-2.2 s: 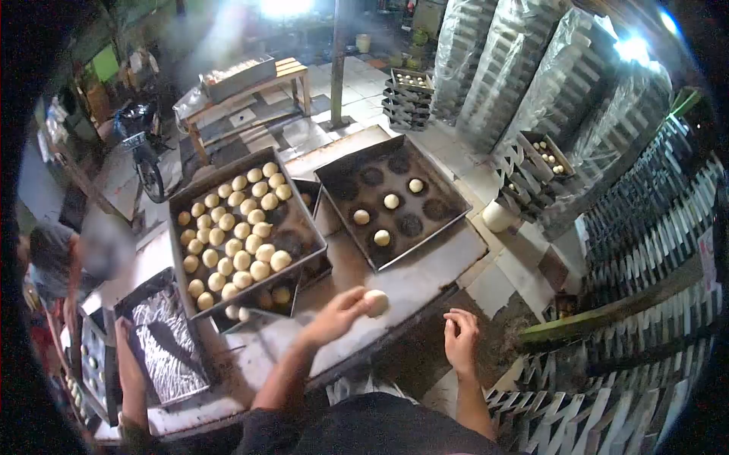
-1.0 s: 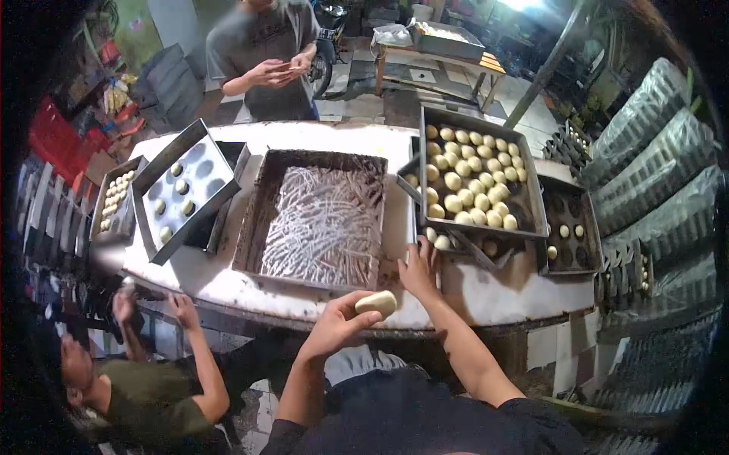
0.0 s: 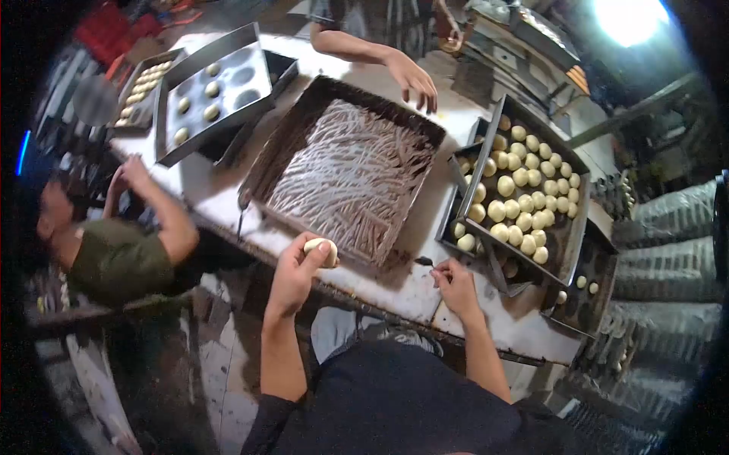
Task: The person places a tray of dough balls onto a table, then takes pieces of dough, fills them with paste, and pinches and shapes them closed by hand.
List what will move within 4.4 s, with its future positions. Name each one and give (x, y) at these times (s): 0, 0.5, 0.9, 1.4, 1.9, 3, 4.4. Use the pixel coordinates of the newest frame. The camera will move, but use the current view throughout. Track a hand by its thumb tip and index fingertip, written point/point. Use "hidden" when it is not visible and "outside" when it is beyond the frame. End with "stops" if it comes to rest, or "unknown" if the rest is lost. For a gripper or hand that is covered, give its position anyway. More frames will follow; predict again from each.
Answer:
pale dough ball: (321, 253) (275, 324) (204, 239) (218, 211) (212, 298) (277, 257) (309, 338)
metal spoon: (428, 263) (366, 229) (362, 238) (344, 231) (358, 228) (385, 183) (367, 185)
left hand: (324, 245)/(329, 247) (273, 318)/(281, 314) (203, 236)/(211, 234) (217, 204)/(224, 204) (206, 292)/(214, 290) (280, 255)/(286, 255) (308, 332)/(313, 329)
right hand: (434, 271)/(438, 270) (382, 226)/(379, 222) (365, 232)/(361, 227) (344, 228)/(337, 223) (367, 229)/(358, 227) (380, 203)/(383, 206) (365, 221)/(365, 222)

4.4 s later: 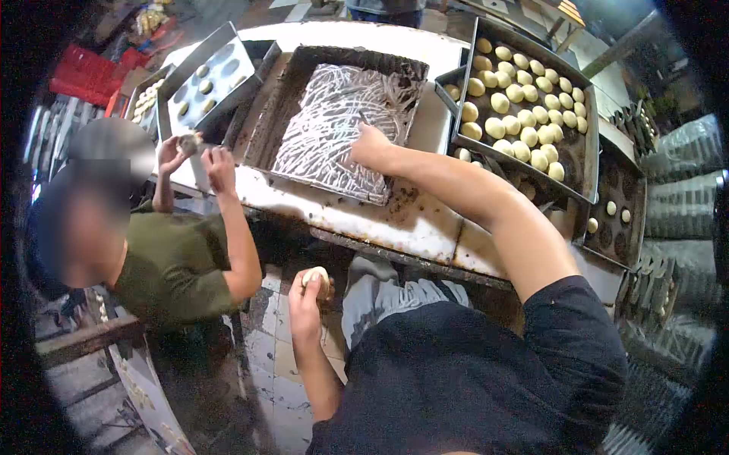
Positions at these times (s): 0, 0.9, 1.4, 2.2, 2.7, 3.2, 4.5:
pale dough ball: (316, 281) (312, 183) (330, 146) (397, 235) (428, 346) (484, 368) (567, 276)
metal spoon: (360, 130) (294, 153) (366, 169) (404, 187) (424, 197) stops
left hand: (313, 274)/(319, 272) (284, 173)/(296, 178) (300, 129)/(323, 125) (403, 266)/(419, 236) (398, 405)/(438, 389) (528, 415)/(524, 403) (613, 286)/(607, 284)
right hand: (364, 163)/(365, 164) (290, 156)/(294, 157) (381, 177)/(383, 174) (465, 310)/(463, 246) (426, 440)/(436, 428) (529, 429)/(538, 390) (599, 296)/(606, 287)

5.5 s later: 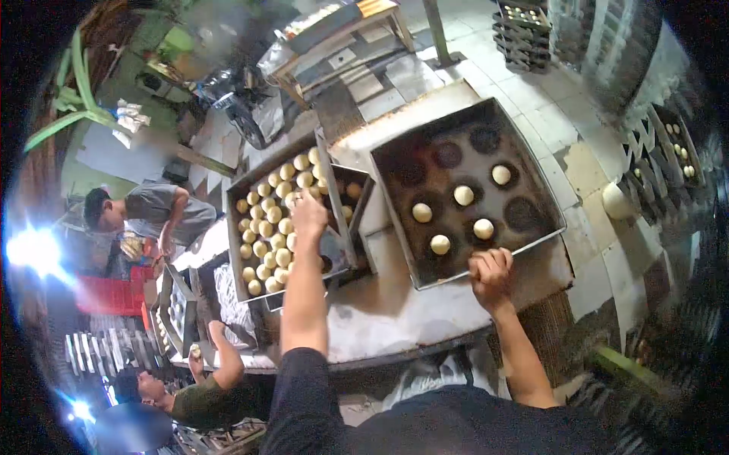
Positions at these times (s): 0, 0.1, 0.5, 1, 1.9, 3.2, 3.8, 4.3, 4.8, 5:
pale dough ball: (310, 196) (312, 198) (273, 379) outside (364, 399) (273, 426) (243, 382) (226, 362) (194, 359) (203, 359)
metal spoon: (276, 330) (276, 330) (276, 330) (276, 330) (276, 330) (276, 330) (272, 325) (242, 289) (254, 291) (264, 300)
left hand: (317, 202)/(303, 188) (316, 202)/(305, 194) (270, 381)/(271, 370) outside (365, 403)/(370, 390) (275, 421)/(281, 423) (238, 382)/(243, 377) (224, 360)/(229, 358) (192, 355)/(196, 355) (200, 355)/(205, 354)
right hand: (473, 262)/(475, 257) (469, 268)/(468, 263) outside outside outside (272, 426)/(269, 418) (265, 338)/(262, 332) (232, 306)/(229, 303) (236, 309)/(238, 306) (239, 309)/(241, 307)

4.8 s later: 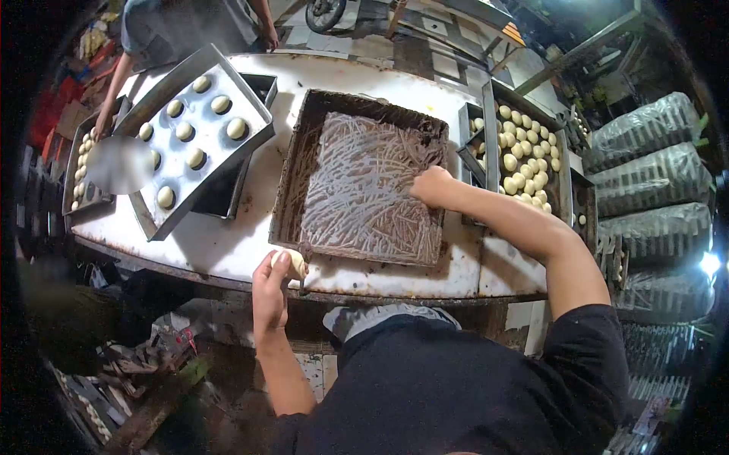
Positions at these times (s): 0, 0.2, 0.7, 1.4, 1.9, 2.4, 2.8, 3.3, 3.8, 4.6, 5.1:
pale dough ball: (289, 265) (302, 267) (399, 260) (466, 259) (499, 359) (548, 359) (565, 326) (582, 285) (594, 247) (586, 242) (583, 243)
metal spoon: (417, 184) (429, 203) (412, 218) (435, 239) (457, 244) stops
left hand: (286, 254)/(297, 256) (299, 257)/(309, 256) (410, 251)/(413, 253) (493, 274)/(481, 258) (510, 366)/(506, 356) (566, 369)/(569, 361) (606, 333)/(607, 321) (585, 289)/(576, 284) (615, 244)/(611, 242) (604, 254)/(612, 237) (554, 208)/(552, 194)
right hand: (426, 198)/(424, 196) (436, 202)/(436, 200) (443, 219)/(439, 216) (481, 259)/(474, 243) (526, 370)/(526, 367) (560, 366)/(564, 360) (600, 327)/(603, 322) (586, 292)/(588, 287) (610, 249)/(603, 235) (594, 246)/(595, 238) (587, 246)/(589, 239)

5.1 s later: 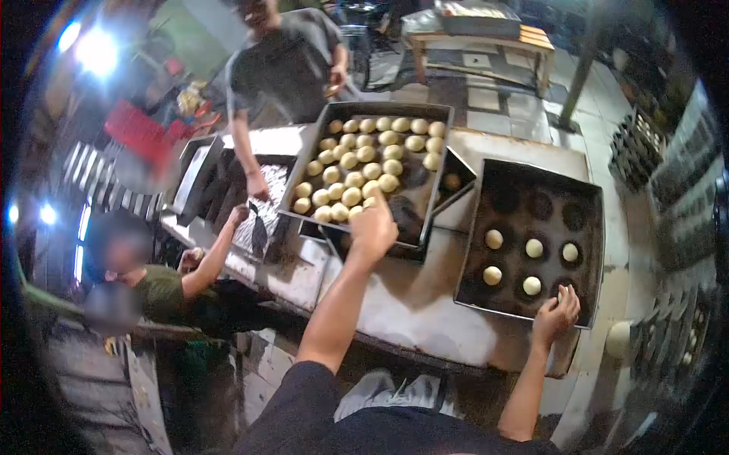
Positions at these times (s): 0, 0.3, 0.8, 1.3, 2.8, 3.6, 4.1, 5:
pale dough ball: (371, 206) (353, 299) (249, 400) (220, 369) (193, 216) (190, 214) (198, 245) (197, 234)
metal spoon: (296, 255) (296, 255) (296, 255) (296, 255) (277, 205) (261, 210) (257, 222) (276, 171)
left hand: (391, 219)/(375, 198) (344, 306)/(345, 285) (239, 401)/(247, 395) (225, 366)/(232, 366) (185, 209)/(189, 215) (184, 211)/(189, 209) (192, 240)/(198, 239) (191, 228)/(195, 229)
right hand: (558, 300)/(565, 287) (530, 323)/(539, 310) (228, 393)/(227, 388) (198, 378)/(199, 374) (255, 211)/(259, 210) (252, 212)/(254, 208) (251, 224)/(252, 222) (263, 174)/(267, 172)

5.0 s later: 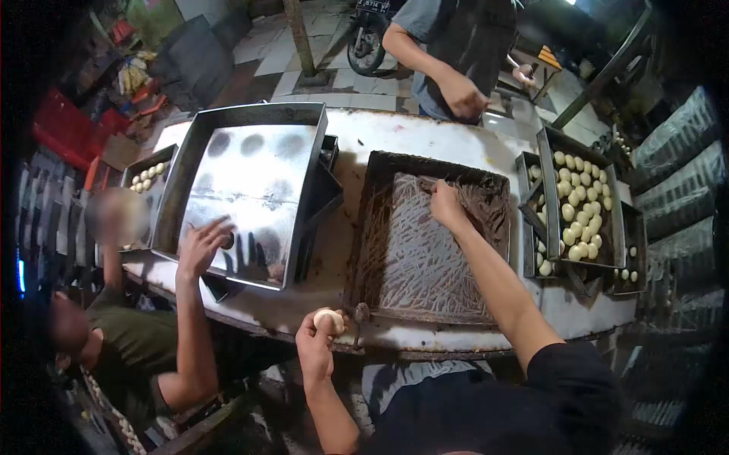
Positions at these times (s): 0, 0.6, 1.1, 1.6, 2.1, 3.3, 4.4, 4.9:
pale dough ball: (329, 321) (375, 295) (460, 255) (507, 311) (504, 433) (618, 326) (611, 224) (611, 224)
pale dough ball: hidden hidden (596, 204) (596, 204) (596, 204) (596, 204) (594, 190) (587, 355)
metal spoon: (428, 185) (392, 168) (489, 268) (502, 282) (511, 293) stops
left hand: (326, 318)/(329, 314) (368, 298)/(370, 278) (469, 251)/(481, 248) (562, 338)/(548, 314) (543, 454)/(538, 453) (650, 317)/(645, 315) (603, 200)/(594, 189) (588, 352)/(589, 348)
right hand: (437, 193)/(436, 188) (401, 174)/(402, 175) (514, 273)/(518, 272) (563, 327)/(555, 308) (552, 450)/(550, 451) (643, 319)/(644, 314) (626, 272)/(627, 265) (635, 292)/(632, 290)

